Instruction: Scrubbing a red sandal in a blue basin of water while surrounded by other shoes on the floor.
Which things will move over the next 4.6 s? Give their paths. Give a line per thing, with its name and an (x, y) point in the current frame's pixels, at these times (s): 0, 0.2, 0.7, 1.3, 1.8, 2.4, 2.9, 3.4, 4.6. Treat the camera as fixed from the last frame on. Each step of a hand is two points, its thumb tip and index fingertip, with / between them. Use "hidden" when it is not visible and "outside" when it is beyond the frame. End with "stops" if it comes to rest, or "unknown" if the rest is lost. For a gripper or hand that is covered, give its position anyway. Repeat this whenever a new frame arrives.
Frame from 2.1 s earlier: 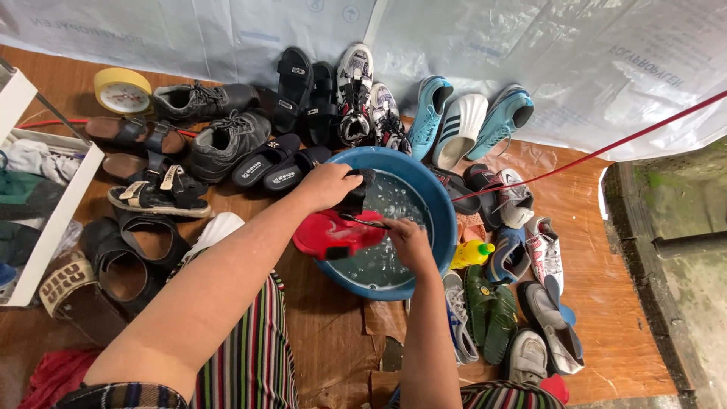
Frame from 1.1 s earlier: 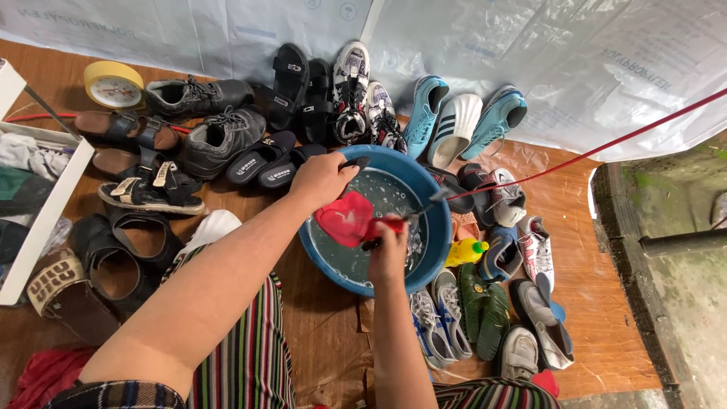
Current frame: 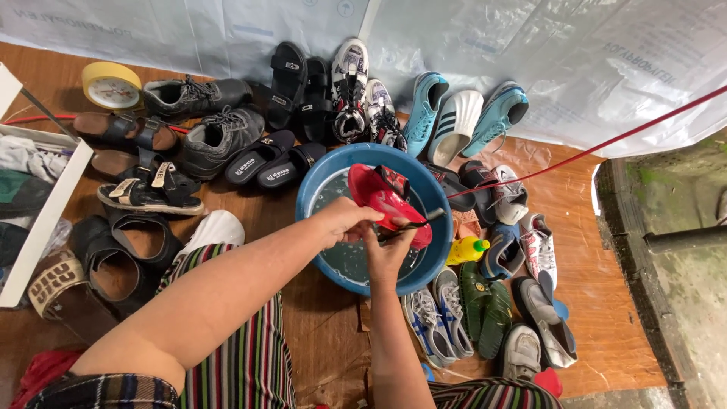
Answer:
red slide sandal: (389, 204) (385, 201) (349, 194) (344, 173) (360, 184) (357, 171) (362, 172) (361, 163) (352, 172)
thin black scrubbing brush: (413, 226) (406, 220) (415, 209) (394, 226) (361, 196) (348, 187) (353, 197) (350, 211) (354, 236)
left hand: (382, 214)/(370, 219) (371, 220)/(363, 213) (328, 189)/(329, 182) (310, 166)/(317, 153) (325, 175)/(335, 162) (335, 173)/(333, 161) (335, 175)/(336, 161) (328, 170)/(334, 158) (331, 179)/(337, 166)
right hand: (363, 224)/(394, 221) (366, 233)/(386, 220) (408, 236)/(419, 220) (413, 250)/(406, 237) (374, 224)/(370, 205) (360, 228)/(357, 200) (352, 232)/(356, 206) (350, 247)/(353, 222) (370, 263)/(362, 249)

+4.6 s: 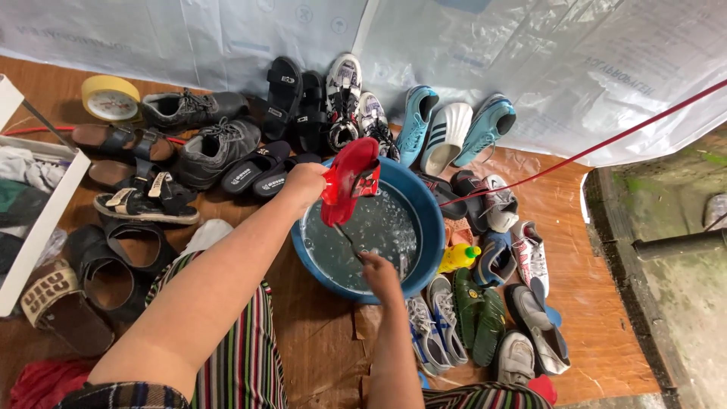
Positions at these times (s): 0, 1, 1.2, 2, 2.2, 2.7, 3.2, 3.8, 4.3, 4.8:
red slide sandal: (349, 180) (369, 218) (361, 211) (363, 212) (364, 208) (353, 193) (369, 191) (369, 191) (357, 203) (365, 182)
thin black scrubbing brush: (351, 243) (413, 220) (414, 218) (399, 205) (397, 208) (399, 201) (398, 211) (398, 211) (382, 229) (413, 243)
left hand: (327, 187)/(333, 174) (355, 231)/(360, 208) (349, 202)/(354, 197) (347, 202)/(351, 194) (357, 195)/(355, 197) (350, 201)/(345, 195) (361, 209)/(359, 200) (359, 210)/(364, 202) (360, 220)/(354, 219) (355, 204)/(349, 194)
right hand: (367, 269)/(359, 255) (415, 203)/(413, 213) (409, 199)/(410, 209) (380, 210)/(379, 201) (383, 208)/(382, 200) (369, 210)/(380, 205) (370, 213)/(378, 217) (371, 210)/(377, 213) (364, 224)/(369, 224) (402, 230)/(404, 211)

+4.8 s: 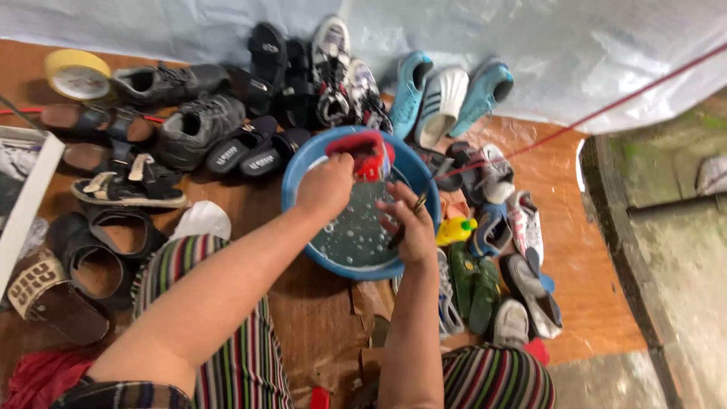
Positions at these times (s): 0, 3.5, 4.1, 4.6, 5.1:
red slide sandal: (360, 156) (340, 179) (317, 181) (331, 170) (364, 178)
thin black scrubbing brush: (410, 218) (351, 302) stops
dark plaid cloth: hidden hidden (308, 189) (319, 167) (348, 160)
left hand: (350, 180)/(343, 169) outside (276, 141)/(271, 133) (324, 139)/(287, 115) (353, 131)/(337, 132)
right hand: (400, 205)/(401, 185) (360, 181)/(363, 190) (338, 197)/(339, 203) (346, 194)/(345, 195) (387, 182)/(376, 196)

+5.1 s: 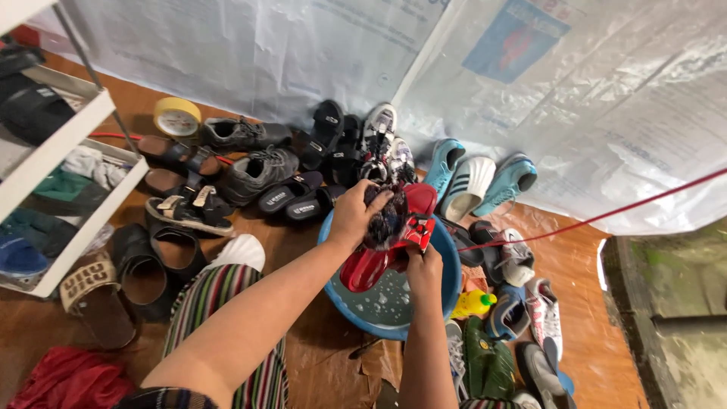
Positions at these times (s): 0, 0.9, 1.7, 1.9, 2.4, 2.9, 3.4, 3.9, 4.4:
red slide sandal: (394, 236) (431, 230) (435, 233) (436, 235) (399, 254) (375, 228) (377, 215) (379, 217) (377, 222)
dark plaid cloth: (385, 218) (398, 235) (383, 212) (397, 217) (379, 269) (369, 270) (374, 246) (366, 274) (440, 250)
left hand: (393, 195)/(379, 195) (395, 234)/(382, 217) (385, 223)/(369, 219) (395, 231)/(383, 198) (394, 250)/(383, 216) (380, 214)/(367, 223) (375, 192)/(366, 203) (371, 192)/(365, 205) (380, 189)/(373, 197)
right hand: (414, 243)/(403, 253) (443, 248)/(438, 251) (449, 249)/(446, 251) (448, 250)/(444, 252) (398, 268)/(401, 269) (415, 248)/(419, 241) (375, 272)/(381, 243) (366, 272)/(362, 266) (441, 274)/(448, 256)

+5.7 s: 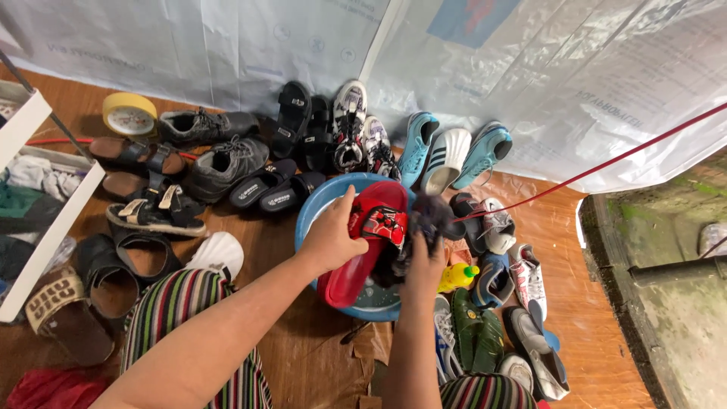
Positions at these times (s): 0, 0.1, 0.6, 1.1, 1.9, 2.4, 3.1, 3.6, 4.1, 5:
red slide sandal: (366, 242) (370, 246) (347, 216) (355, 194) (367, 245) (341, 191) (356, 210) (326, 187) (259, 255) (257, 258)
dark plaid cloth: (420, 235) (422, 240) (381, 234) (373, 230) (391, 221) (352, 235) (358, 278) (347, 239) (365, 230) (277, 235)
left hand: (361, 243)/(350, 187) (362, 246)/(355, 192) (345, 200)/(321, 174) (354, 206)/(326, 160) (386, 211)/(369, 201) (332, 156)/(327, 169) (344, 173)/(351, 166) (309, 204)/(297, 192) (248, 259)/(243, 261) (269, 226)/(280, 222)
right hand: (416, 231)/(428, 224) (435, 233)/(438, 228) (370, 245)/(366, 248) (347, 252)/(371, 232) (354, 259)/(352, 256) (346, 263)/(337, 262) (346, 253)/(361, 237) (330, 216)/(345, 214) (366, 204)/(375, 201) (304, 239)/(296, 219)

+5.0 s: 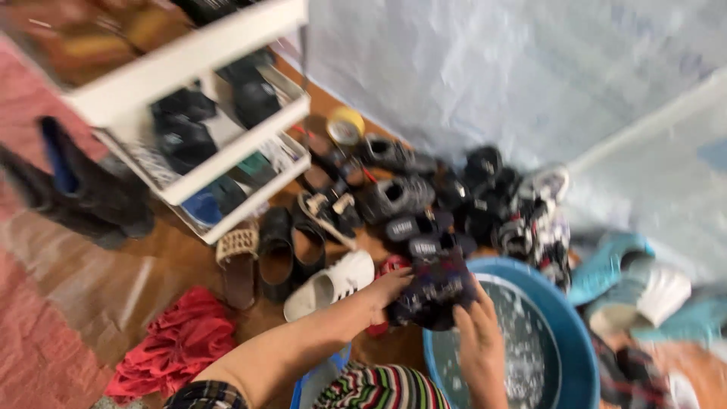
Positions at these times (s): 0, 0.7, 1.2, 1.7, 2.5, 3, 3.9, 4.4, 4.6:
dark plaid cloth: (431, 292) outside hidden hidden hidden hidden hidden hidden hidden
red cloth: (177, 347) (177, 347) (177, 347) (177, 347) (171, 340) (220, 396) (231, 351) (237, 320) (237, 320)
left hand: (424, 278)/(434, 278) outside (311, 207)/(308, 167) (299, 277)/(301, 255) (188, 322)/(191, 327) outside/(197, 380) (286, 350)/(279, 333) (386, 284)/(378, 264) (377, 278)/(375, 276)
right hand: (459, 314)/(459, 289) (513, 343)/(504, 319) (515, 377)/(510, 345) outside/(503, 380) (459, 408)/(455, 357) outside outside outside outside

